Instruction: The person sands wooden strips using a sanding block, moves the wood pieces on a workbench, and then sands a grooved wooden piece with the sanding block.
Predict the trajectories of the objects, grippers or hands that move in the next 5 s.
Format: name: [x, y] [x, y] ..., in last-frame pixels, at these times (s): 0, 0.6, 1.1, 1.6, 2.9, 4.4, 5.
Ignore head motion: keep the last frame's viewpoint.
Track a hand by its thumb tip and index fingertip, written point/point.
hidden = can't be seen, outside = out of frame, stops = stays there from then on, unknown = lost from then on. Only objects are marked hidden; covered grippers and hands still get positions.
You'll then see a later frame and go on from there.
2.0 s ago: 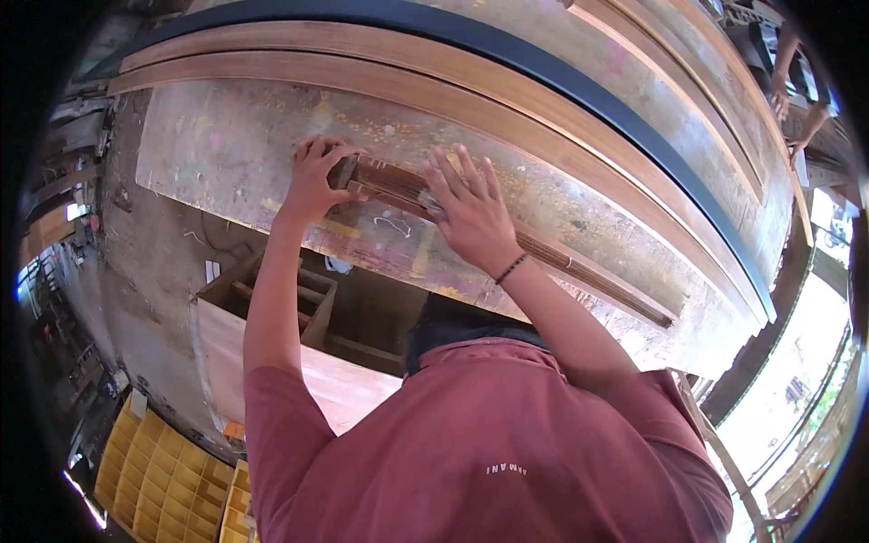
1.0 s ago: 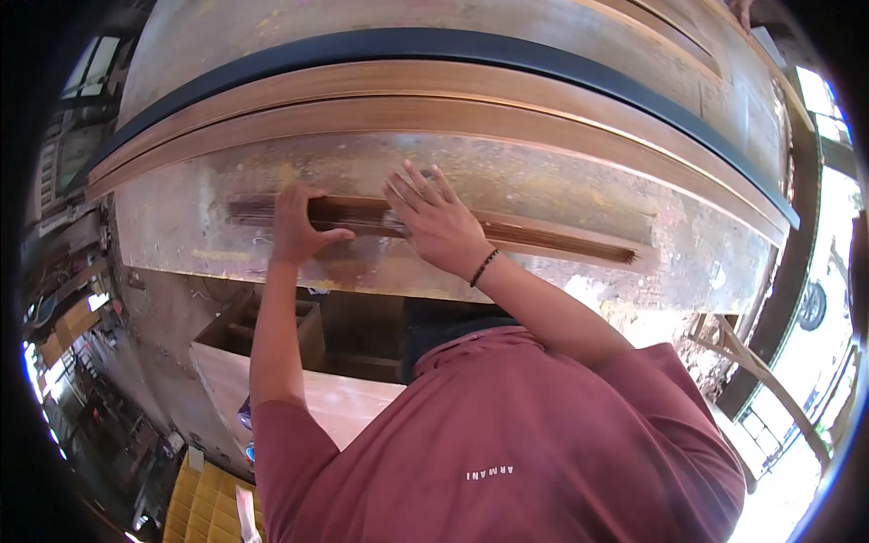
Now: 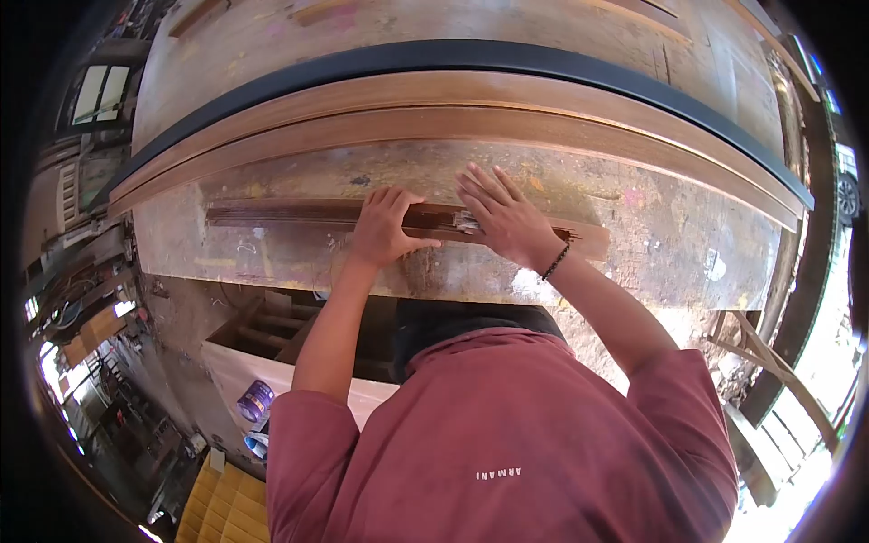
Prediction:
sanding block wrapped in sandpaper: [470, 221] [486, 224] [498, 228] [509, 228] [477, 223] [289, 215] [309, 215]
bundle of short brown wooden strips: [418, 220] [405, 219] [398, 220] [382, 219] [336, 214] [338, 209] [326, 204]
left hand: [436, 241]/[419, 198] [434, 242]/[417, 202] [438, 242]/[423, 201] [438, 246]/[422, 203] [406, 250]/[387, 196] [279, 234]/[254, 207] [222, 232]/[204, 207]
right hand: [474, 228]/[463, 192] [499, 238]/[493, 223] [508, 241]/[505, 229] [516, 239]/[514, 223] [482, 228]/[478, 213] [295, 220]/[289, 210] [312, 221]/[309, 209]

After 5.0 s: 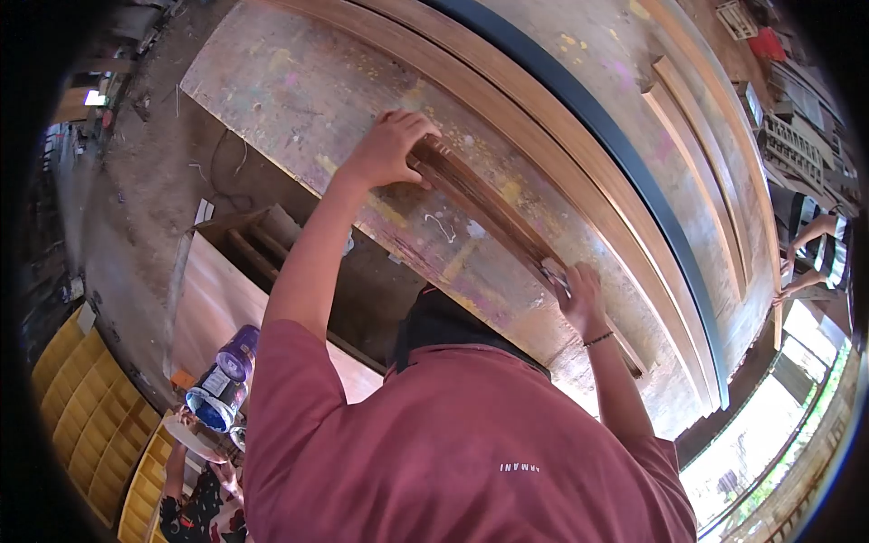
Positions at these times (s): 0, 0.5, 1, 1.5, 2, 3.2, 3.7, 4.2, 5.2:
sanding block wrapped in sandpaper: [557, 276] [427, 154] [435, 162] [414, 145] [422, 154] [617, 348] [620, 391] [611, 366] [574, 328]
bundle of short brown wooden strips: [532, 250] [506, 232] [510, 232] [509, 232] [511, 231] [562, 275] [562, 275] [562, 275] [536, 263]
left hand: [424, 179]/[438, 135] [414, 174]/[427, 134] [412, 172]/[427, 134] [414, 171]/[428, 132] [413, 171]/[425, 130] [613, 348]/[609, 326] [615, 387]/[615, 375] [589, 349]/[594, 321] [475, 228]/[485, 218]
right hand: [554, 281]/[566, 275] [429, 166]/[439, 152] [437, 172]/[447, 160] [412, 152]/[423, 139] [423, 160]/[434, 145] [640, 343]/[624, 327] [634, 395]/[629, 389] [625, 370]/[613, 363] [586, 336]/[575, 330]

